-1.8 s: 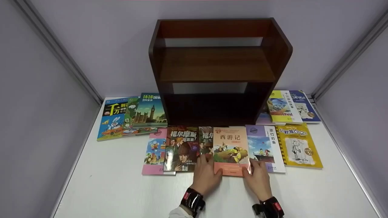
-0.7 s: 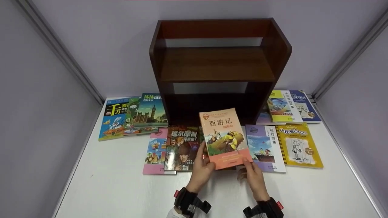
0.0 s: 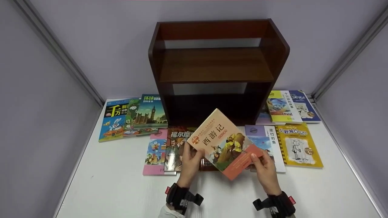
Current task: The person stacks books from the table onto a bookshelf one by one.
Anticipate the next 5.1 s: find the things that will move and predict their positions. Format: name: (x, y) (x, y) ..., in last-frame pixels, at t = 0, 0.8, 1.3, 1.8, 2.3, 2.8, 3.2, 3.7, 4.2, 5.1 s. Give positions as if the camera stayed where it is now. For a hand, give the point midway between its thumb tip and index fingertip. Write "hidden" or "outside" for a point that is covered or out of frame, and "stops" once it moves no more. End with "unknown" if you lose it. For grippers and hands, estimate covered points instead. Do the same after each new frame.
peach Journey to the West book: (224, 144) (222, 147) (219, 138) (224, 125) (225, 99) (220, 75) (220, 75) (220, 72) (219, 68) (219, 68)
left hand: (200, 144) (193, 143) (189, 138) (197, 128) (195, 106) (193, 82) (195, 81) (197, 81) (193, 79) (192, 78)
right hand: (251, 152) (252, 145) (242, 147) (250, 135) (250, 106) (244, 81) (242, 80) (244, 79) (247, 77) (247, 77)

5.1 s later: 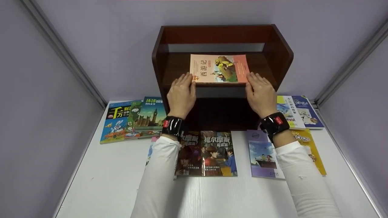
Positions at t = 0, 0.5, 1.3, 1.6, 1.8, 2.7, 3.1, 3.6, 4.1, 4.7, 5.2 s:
teal book with Big Ben cover: (153, 114) (153, 114) (153, 114) (153, 114) (153, 114) (153, 114) (153, 113) (153, 114) (151, 115) (147, 121) (147, 138)
left hand: (192, 77) (192, 77) (187, 90) (189, 99) (191, 107) (155, 121) (144, 122) (142, 123) (136, 119) (129, 128) (127, 153)
right hand: (247, 78) (247, 77) (250, 90) (249, 99) (245, 107) (234, 140) (237, 147) (236, 151) (236, 152) (234, 152) (231, 154)

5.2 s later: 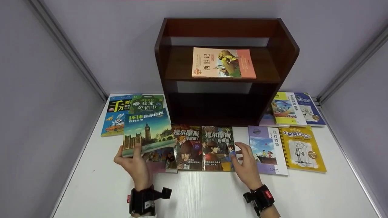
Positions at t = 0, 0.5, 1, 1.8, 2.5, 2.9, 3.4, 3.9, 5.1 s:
teal book with Big Ben cover: (148, 132) (179, 136) (210, 132) (222, 134) (231, 126) (225, 136) (224, 137) (225, 130) (222, 120)
left hand: (129, 146) (160, 150) (192, 147) (206, 150) (199, 131) (200, 122) (200, 133) (197, 129) (196, 125)
right hand: (232, 149) (227, 150) (234, 150) (240, 148) (253, 140) (249, 145) (251, 140) (260, 131) (244, 131)

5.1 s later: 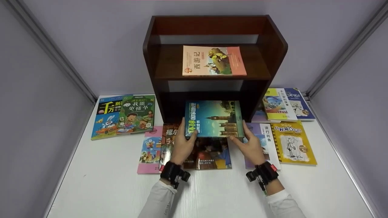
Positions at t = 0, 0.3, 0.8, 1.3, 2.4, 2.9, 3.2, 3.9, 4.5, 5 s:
teal book with Big Ben cover: (214, 119) (212, 115) (209, 112) (209, 111) (210, 107) stops
left hand: (189, 124) (191, 120) (190, 119) (190, 119) (191, 121) (191, 121) (190, 121) (191, 118) (187, 111) (179, 124)
right hand: (237, 128) (234, 123) (229, 118) (227, 119) (229, 121) (231, 122) (231, 122) (229, 118) (233, 115) (232, 127)

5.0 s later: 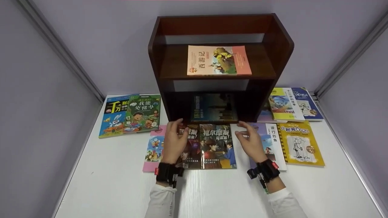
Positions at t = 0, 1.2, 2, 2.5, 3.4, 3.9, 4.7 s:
red-brown Sherlock Holmes book: (191, 148) (184, 146) (189, 135) (210, 138) (215, 134) (215, 145) (218, 147)
left hand: (184, 124) (174, 154) (175, 143) (193, 146) (199, 146) (191, 135) (197, 146)
right hand: (237, 127) (232, 152) (227, 152) (226, 154) (236, 146) (236, 152) (243, 144)

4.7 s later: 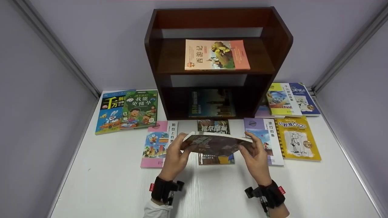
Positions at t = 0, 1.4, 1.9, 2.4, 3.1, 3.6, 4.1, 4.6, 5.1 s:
red-brown Sherlock Holmes book: (216, 143) (217, 121) (220, 101) (221, 73) (217, 59) (215, 60) (215, 58) stops
left hand: (195, 141) (189, 126) (192, 109) (190, 79) (191, 64) (192, 66) (189, 65) stops
right hand: (241, 140) (245, 134) (251, 115) (252, 83) (245, 66) (243, 67) (247, 65) stops

